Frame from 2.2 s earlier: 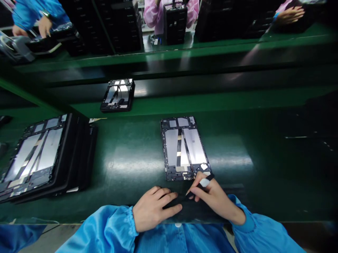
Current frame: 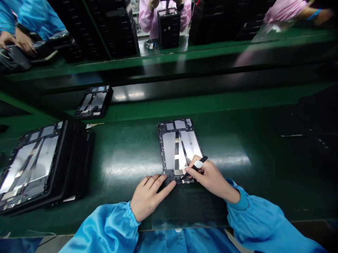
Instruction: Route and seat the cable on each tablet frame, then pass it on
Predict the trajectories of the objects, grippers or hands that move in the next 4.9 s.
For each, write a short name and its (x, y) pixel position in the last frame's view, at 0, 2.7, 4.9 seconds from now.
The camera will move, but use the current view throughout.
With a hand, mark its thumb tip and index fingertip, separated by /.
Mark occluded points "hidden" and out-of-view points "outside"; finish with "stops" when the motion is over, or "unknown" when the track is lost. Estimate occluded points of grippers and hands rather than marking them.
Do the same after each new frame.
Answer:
open tablet frame: (179, 150) (110, 94) (110, 94)
open tablet frame: (30, 163) hidden (181, 147)
black tweezers with white tag: (195, 167) (200, 161) (179, 177)
right hand: (185, 167)/(188, 173) (190, 160)/(184, 151) (177, 176)/(164, 173)

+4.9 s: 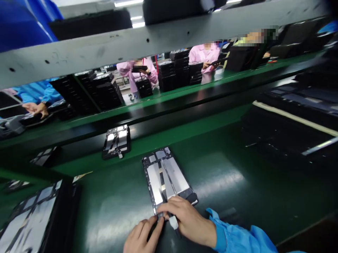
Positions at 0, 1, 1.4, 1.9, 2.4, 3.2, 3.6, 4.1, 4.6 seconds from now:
black tweezers with white tag: (172, 216) (189, 213) (188, 215) (193, 213) (186, 224) (186, 227) (184, 200) (169, 193) (170, 193)
left hand: (153, 234)/(163, 218) (157, 232)/(166, 219) (157, 232)/(165, 219) (155, 234)/(165, 221) (156, 232)/(163, 222) outside outside/(173, 244) (157, 232)/(162, 224) (157, 230)/(162, 223)
right hand: (169, 215)/(156, 215) (176, 215)/(173, 214) (173, 216)/(172, 217) (180, 213)/(176, 212) (173, 226)/(169, 227) (175, 236)/(180, 240) (172, 207)/(178, 212) (160, 202)/(167, 203) (160, 202)/(166, 203)

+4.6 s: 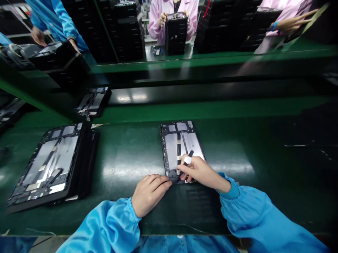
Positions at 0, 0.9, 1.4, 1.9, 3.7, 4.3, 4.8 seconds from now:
open tablet frame: (182, 150) (183, 150) (184, 150) (184, 150) (161, 94) stops
open tablet frame: (49, 163) (49, 163) (49, 163) (49, 163) (68, 172) (183, 148) (184, 152)
black tweezers with white tag: (186, 162) (198, 167) (199, 167) (200, 167) (207, 166) (210, 168) (222, 173)
left hand: (167, 187)/(172, 183) (165, 186)/(174, 183) (164, 185)/(176, 181) (168, 186)/(179, 181) (51, 167)/(50, 163) (165, 166)/(164, 152) (172, 183)/(171, 171)
right hand: (175, 167)/(180, 170) (189, 168)/(191, 174) (188, 167)/(191, 174) (190, 166)/(193, 174) (197, 161)/(189, 156) (200, 175)/(203, 152) (206, 177)/(204, 160)

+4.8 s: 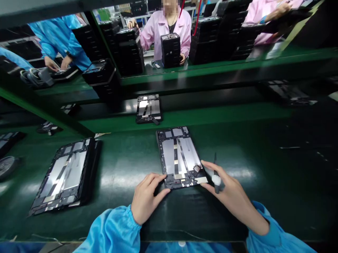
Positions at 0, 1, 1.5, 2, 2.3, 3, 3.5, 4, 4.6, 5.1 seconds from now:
black tweezers with white tag: (216, 176) (181, 185) (182, 185) (181, 186) (182, 185) (202, 190) (196, 193) (201, 195) (190, 199) (185, 166)
left hand: (168, 188)/(167, 176) (167, 193)/(171, 185) (171, 187)/(172, 188) (164, 193)/(172, 187) (164, 193)/(174, 186) (165, 192)/(174, 186) (164, 193)/(172, 188) (169, 218)/(178, 214) (172, 222)/(182, 219) (167, 193)/(171, 189)
right hand: (201, 181)/(199, 164) (182, 186)/(169, 178) (179, 184)/(170, 177) (185, 188)/(169, 178) (183, 185)/(169, 178) (190, 187)/(184, 187) (185, 192)/(179, 189) (184, 195)/(184, 197) (180, 201)/(184, 206) (174, 171)/(179, 172)

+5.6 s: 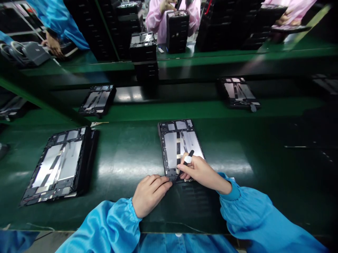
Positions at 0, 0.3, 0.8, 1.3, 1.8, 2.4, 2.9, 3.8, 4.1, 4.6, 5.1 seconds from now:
open tablet frame: (180, 150) (180, 149) (181, 149) (182, 148) (182, 148) (183, 143) (153, 97) (140, 95) stops
open tablet frame: (56, 164) (56, 164) (56, 164) (56, 164) (56, 164) (56, 164) (56, 164) (88, 165) (170, 147) (185, 152) (186, 150)
black tweezers with white tag: (186, 162) (187, 162) (198, 164) (198, 165) (197, 165) (221, 165) (203, 169) (188, 185) (204, 167) (225, 175) (189, 176)
left hand: (167, 187)/(172, 183) (167, 187)/(172, 183) (165, 188)/(174, 182) (165, 186)/(175, 181) (167, 185)/(178, 179) (186, 174)/(188, 162) (158, 128)/(161, 117) (62, 164)/(61, 157) (153, 149)/(150, 143) (169, 176)/(171, 170) (176, 182)/(176, 180)
right hand: (175, 166)/(180, 168) (176, 166)/(181, 169) (186, 165)/(189, 170) (186, 166)/(190, 171) (186, 165)/(189, 170) (210, 158)/(202, 155) (194, 166)/(185, 157) (179, 190)/(173, 176) (193, 177)/(195, 155) (206, 178)/(205, 161) (182, 177)/(177, 174)

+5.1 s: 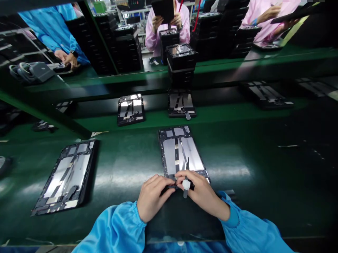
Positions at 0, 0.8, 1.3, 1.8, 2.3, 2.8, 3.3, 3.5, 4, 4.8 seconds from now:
black tweezers with white tag: (186, 181) (186, 182) (186, 183) (185, 185) (185, 185) (202, 191) (208, 190) (199, 192) (204, 194) (198, 199)
left hand: (174, 187)/(174, 185) (175, 189)/(175, 188) (175, 189)/(173, 189) (166, 195)/(173, 188) stops
right hand: (180, 182)/(175, 179) (181, 184)/(174, 180) (180, 184)/(174, 180) (181, 185)/(172, 180) (180, 183)/(172, 177) (191, 188)/(181, 181) (194, 187)/(188, 186) (189, 189)/(183, 189) (191, 191)/(185, 189) (186, 196)/(180, 194)

